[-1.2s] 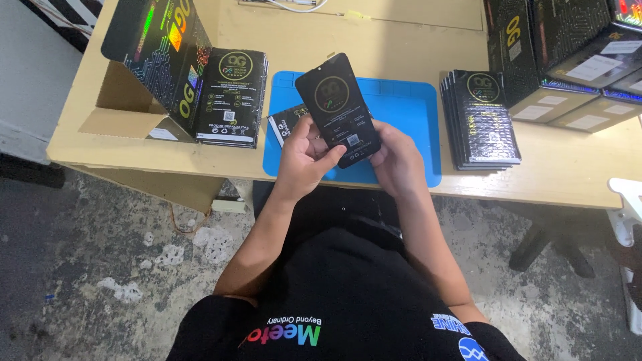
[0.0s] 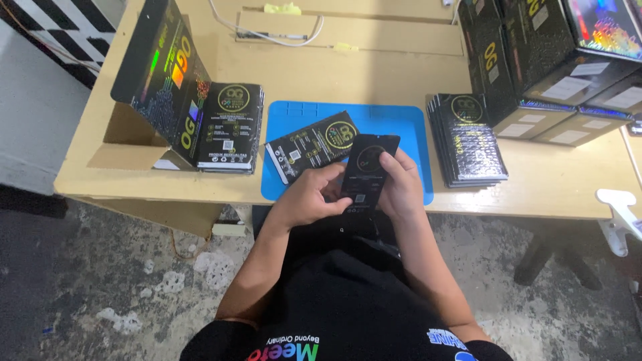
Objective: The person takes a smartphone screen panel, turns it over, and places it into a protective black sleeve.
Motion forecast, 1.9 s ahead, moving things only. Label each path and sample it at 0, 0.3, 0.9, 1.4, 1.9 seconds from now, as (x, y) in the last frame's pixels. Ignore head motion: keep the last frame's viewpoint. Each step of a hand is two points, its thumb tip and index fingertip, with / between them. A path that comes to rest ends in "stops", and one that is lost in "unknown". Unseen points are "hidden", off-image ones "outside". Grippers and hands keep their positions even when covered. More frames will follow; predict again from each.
black smartphone screen panel: (367, 175) (369, 174) (352, 160) (364, 136) (341, 138)
left hand: (356, 205)/(356, 172) (354, 203)/(358, 178) (347, 190)/(346, 162) (352, 181)/(342, 138) (349, 190)/(343, 137)
right hand: (381, 153)/(374, 148) (396, 149)/(375, 145) (369, 168)/(366, 138) (373, 153)/(373, 130) (350, 171)/(352, 137)

